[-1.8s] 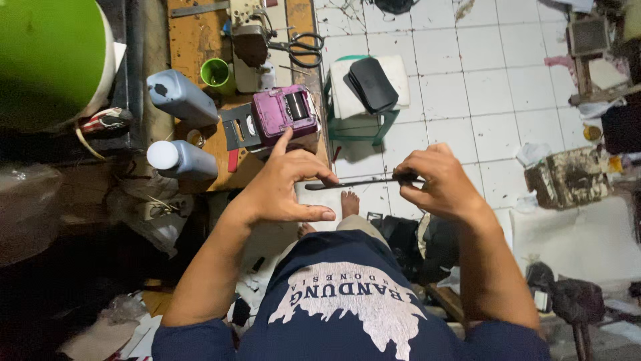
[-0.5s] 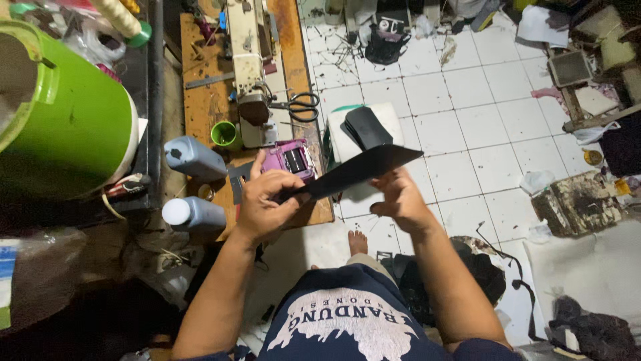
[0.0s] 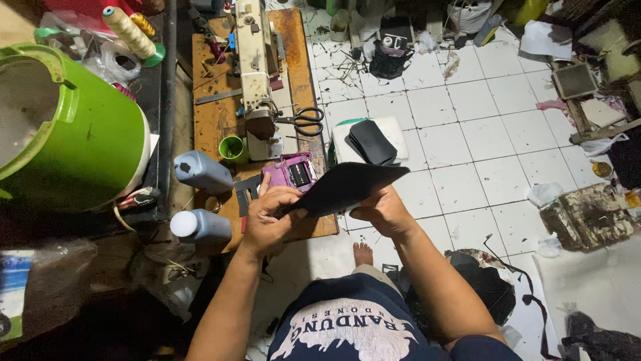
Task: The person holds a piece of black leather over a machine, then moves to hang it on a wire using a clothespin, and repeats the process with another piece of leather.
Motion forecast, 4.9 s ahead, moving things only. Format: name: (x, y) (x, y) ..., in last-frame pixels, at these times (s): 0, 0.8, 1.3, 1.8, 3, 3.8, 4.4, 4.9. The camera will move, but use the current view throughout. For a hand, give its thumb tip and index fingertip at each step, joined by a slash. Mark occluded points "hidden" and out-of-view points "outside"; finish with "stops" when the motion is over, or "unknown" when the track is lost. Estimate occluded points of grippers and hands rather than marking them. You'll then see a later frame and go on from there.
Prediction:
black leather piece: (346, 188) (318, 137) (306, 134) (307, 137) (316, 137) (313, 136) (296, 151) (280, 156)
left hand: (305, 218)/(300, 211) (287, 174)/(276, 167) (275, 161)/(270, 154) (274, 163)/(271, 154) (293, 165)/(290, 163) (299, 166)/(293, 168) (275, 177)/(267, 156) (252, 171)/(244, 174)
right hand: (349, 221)/(349, 189) (324, 172)/(329, 152) (308, 168)/(310, 146) (310, 169)/(313, 155) (332, 160)/(336, 153) (340, 153)/(341, 146) (334, 150)/(335, 146) (323, 150)/(318, 150)

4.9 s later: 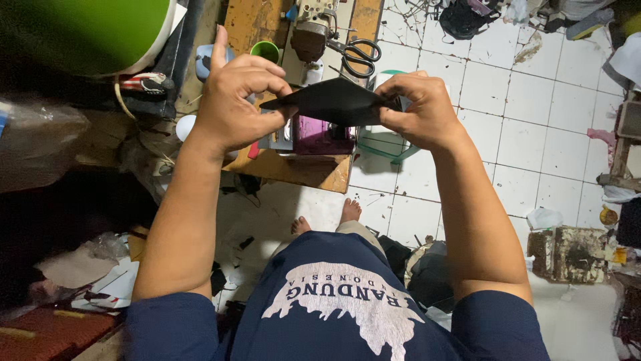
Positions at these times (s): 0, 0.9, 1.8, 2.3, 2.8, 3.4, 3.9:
black leather piece: (333, 102) (318, 106) (362, 114) (386, 111) (387, 98) (385, 96) (377, 90)
left hand: (294, 109)/(285, 110) (270, 125)/(264, 112) (308, 135)/(306, 125) (333, 131)/(328, 126) (339, 129)/(331, 125) (335, 122)/(328, 100) (318, 110)/(318, 101)
right hand: (382, 112)/(378, 110) (352, 135)/(356, 123) (391, 136)/(400, 127) (414, 135)/(426, 121) (429, 120)/(443, 111) (439, 115)/(450, 106) (435, 105)/(441, 94)

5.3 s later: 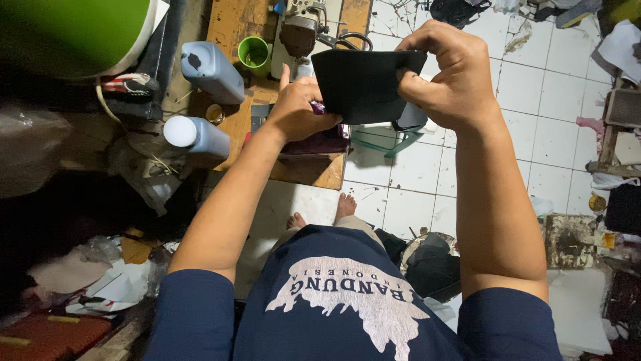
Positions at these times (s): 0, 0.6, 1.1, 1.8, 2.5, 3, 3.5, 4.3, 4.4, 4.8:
black leather piece: (366, 85) (407, 102) (448, 183) (516, 245) outside outside outside outside outside outside
left hand: (340, 126)/(335, 117) (360, 141)/(361, 126) (402, 188)/(405, 177) (478, 211)/(481, 207) unknown
right hand: (410, 77)/(402, 64) (465, 101)/(470, 87) (473, 214)/(495, 199) (509, 264)/(521, 264) outside outside outside outside outside outside

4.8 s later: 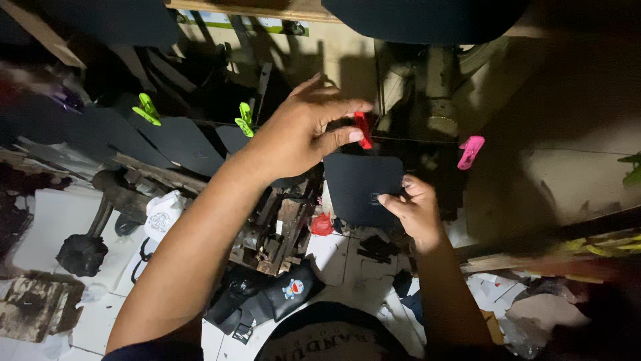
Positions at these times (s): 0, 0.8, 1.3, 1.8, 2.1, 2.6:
black leather piece: (364, 190) (360, 183) (361, 179) (361, 178) stops
left hand: (360, 140)/(373, 114) (371, 139)/(378, 131) (366, 142)/(373, 133) (362, 149)/(376, 129) (363, 151)/(377, 125) (369, 148)/(379, 112)
right hand: (380, 201)/(381, 187) (378, 196)/(384, 188) (376, 191)/(379, 179) (377, 189)/(379, 176) stops

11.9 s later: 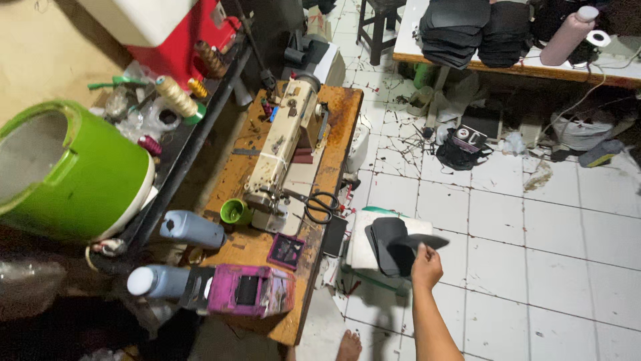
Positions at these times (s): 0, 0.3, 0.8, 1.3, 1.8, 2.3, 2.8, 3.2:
black leather piece: (419, 243) (428, 253) (363, 278) outside (202, 288) (203, 272) (196, 274) (197, 275)
right hand: (424, 248)/(426, 249) (438, 266)/(453, 260) (421, 322)/(434, 302) outside (265, 332)/(273, 305) (261, 294)/(258, 291) (251, 288)/(248, 287) (253, 288)/(249, 288)

